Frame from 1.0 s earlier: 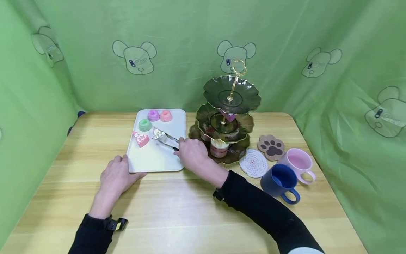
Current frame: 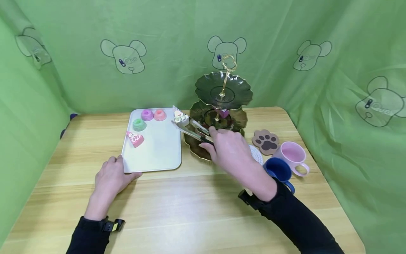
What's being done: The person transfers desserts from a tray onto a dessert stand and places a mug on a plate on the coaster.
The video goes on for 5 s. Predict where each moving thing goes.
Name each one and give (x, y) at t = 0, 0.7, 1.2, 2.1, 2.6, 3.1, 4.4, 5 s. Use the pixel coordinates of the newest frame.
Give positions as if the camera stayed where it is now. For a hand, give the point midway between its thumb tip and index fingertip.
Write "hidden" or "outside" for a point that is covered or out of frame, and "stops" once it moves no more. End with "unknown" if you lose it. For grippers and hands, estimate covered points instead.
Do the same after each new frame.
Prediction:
metal tongs with black handles: (198, 132) (218, 125) (218, 124) (219, 125) (187, 137) (160, 147) (150, 145) (156, 143)
white cake slice: (180, 118) (205, 111) stops
right hand: (208, 136) (229, 135) (230, 135) (229, 128) (199, 139) (171, 150) (159, 151) (165, 149)

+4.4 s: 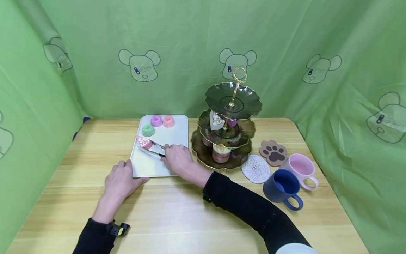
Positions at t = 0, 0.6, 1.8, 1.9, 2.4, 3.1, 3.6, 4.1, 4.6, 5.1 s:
metal tongs with black handles: (158, 150) (164, 148) (239, 145) (245, 145) (256, 144) (252, 140) (252, 139) (258, 142) (264, 152) (209, 152)
pink cake slice: (145, 143) (149, 140) (219, 128) (225, 131) (238, 129) (235, 127) (235, 128) (235, 132) stops
right hand: (167, 156) (173, 155) (250, 155) (259, 158) (266, 149) (263, 148) (260, 144) (267, 152) (274, 163) (220, 157)

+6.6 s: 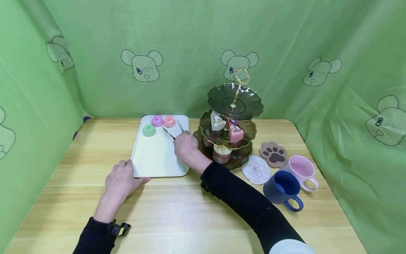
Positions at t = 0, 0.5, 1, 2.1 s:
metal tongs with black handles: (177, 134) (177, 130) (177, 130) (181, 122)
round peach-pink dessert: (169, 121) (170, 121) (170, 122) (165, 109)
right hand: (181, 141) (182, 138) (182, 139) (190, 132)

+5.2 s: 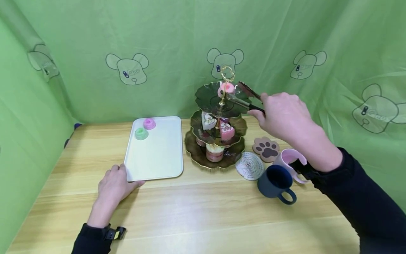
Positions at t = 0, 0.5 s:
metal tongs with black handles: (251, 100) (273, 76)
right hand: (258, 109) (279, 89)

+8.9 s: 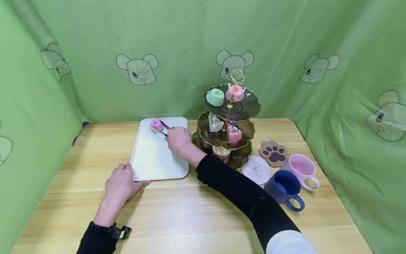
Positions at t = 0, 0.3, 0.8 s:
metal tongs with black handles: (166, 131) (166, 132) (179, 123)
round purple dessert: (156, 125) (155, 126) (156, 111)
right hand: (171, 138) (173, 139) (187, 131)

